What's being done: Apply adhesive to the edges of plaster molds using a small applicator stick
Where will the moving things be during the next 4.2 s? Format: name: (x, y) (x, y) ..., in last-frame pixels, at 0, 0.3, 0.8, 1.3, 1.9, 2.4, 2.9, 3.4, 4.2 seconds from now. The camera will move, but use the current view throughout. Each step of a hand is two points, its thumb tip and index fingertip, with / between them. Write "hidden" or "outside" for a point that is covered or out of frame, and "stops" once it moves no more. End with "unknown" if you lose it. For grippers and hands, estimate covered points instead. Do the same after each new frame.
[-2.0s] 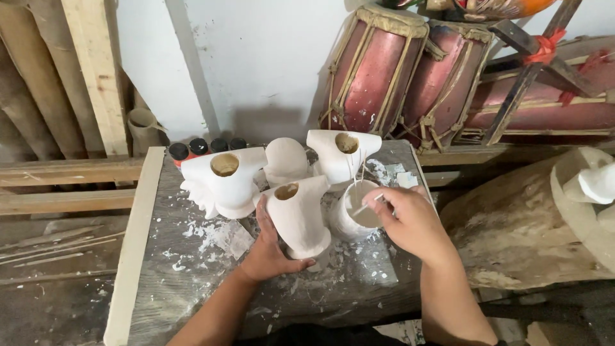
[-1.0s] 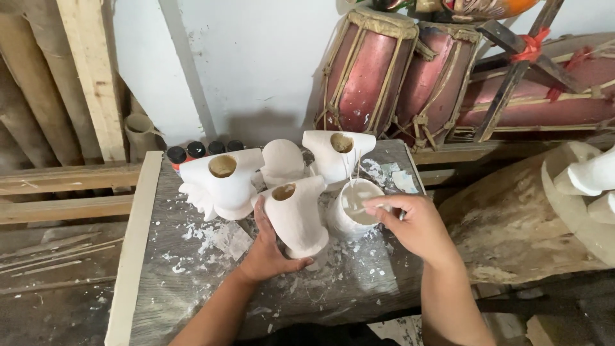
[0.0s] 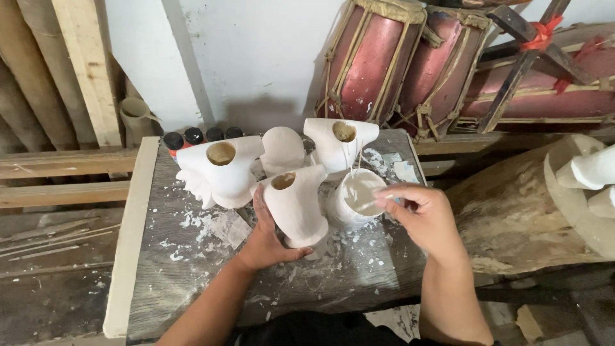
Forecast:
thin white applicator stick: (377, 201) (377, 196) (377, 210) (382, 208) (377, 213) (383, 215) (385, 214) (400, 184) (361, 241)
right hand: (380, 202)/(374, 195) (380, 202)/(377, 194) (371, 213)/(366, 211) (387, 207)/(376, 202) (388, 220)/(374, 225) (398, 224)/(384, 231) (379, 222)/(388, 221) (445, 179)/(442, 181) (383, 244)/(387, 242)

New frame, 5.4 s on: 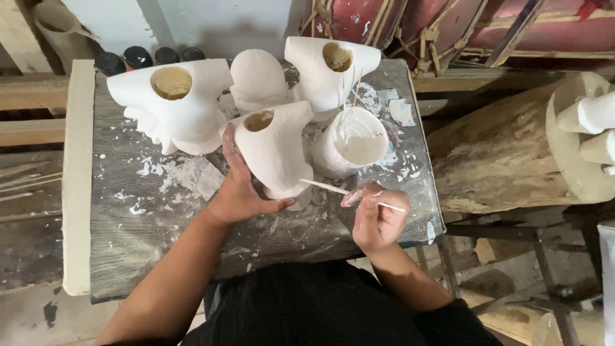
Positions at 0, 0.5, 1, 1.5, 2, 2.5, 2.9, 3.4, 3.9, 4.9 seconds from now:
thin white applicator stick: (353, 194) (353, 193) (348, 196) (342, 201) (336, 202) (333, 191) (329, 207) (325, 215) (328, 211) (331, 202)
right hand: (373, 200)/(372, 202) (376, 198)/(373, 200) (369, 204)/(365, 204) (359, 207)/(356, 210) (352, 212)/(350, 215) (346, 210)/(345, 212) (353, 228)/(351, 226) (344, 236)/(343, 237) (347, 235)/(345, 233) (348, 225)/(345, 226)

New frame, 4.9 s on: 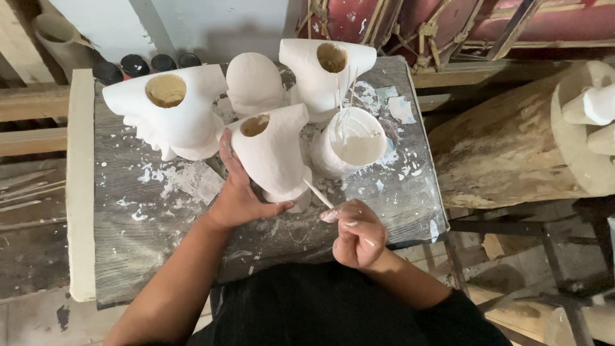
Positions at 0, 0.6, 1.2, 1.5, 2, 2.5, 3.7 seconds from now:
small white plaster torso mold: (272, 154) (272, 154) (272, 156) (270, 154) (270, 154) (273, 167) (263, 182)
thin white applicator stick: (329, 204) (320, 215) (312, 218) (337, 197) (355, 192) (339, 207) (336, 235)
left hand: (292, 203)/(217, 123) (293, 204)/(217, 125) (291, 208)/(215, 129) (292, 205)/(215, 124) (288, 206)/(215, 128) (254, 209)/(223, 136) (284, 195)/(261, 162)
right hand: (346, 226)/(343, 227) (341, 238)/(339, 236) (332, 241)/(329, 239) (363, 216)/(365, 214) (375, 204)/(375, 204) (351, 222)/(348, 225) (360, 253)/(357, 249)

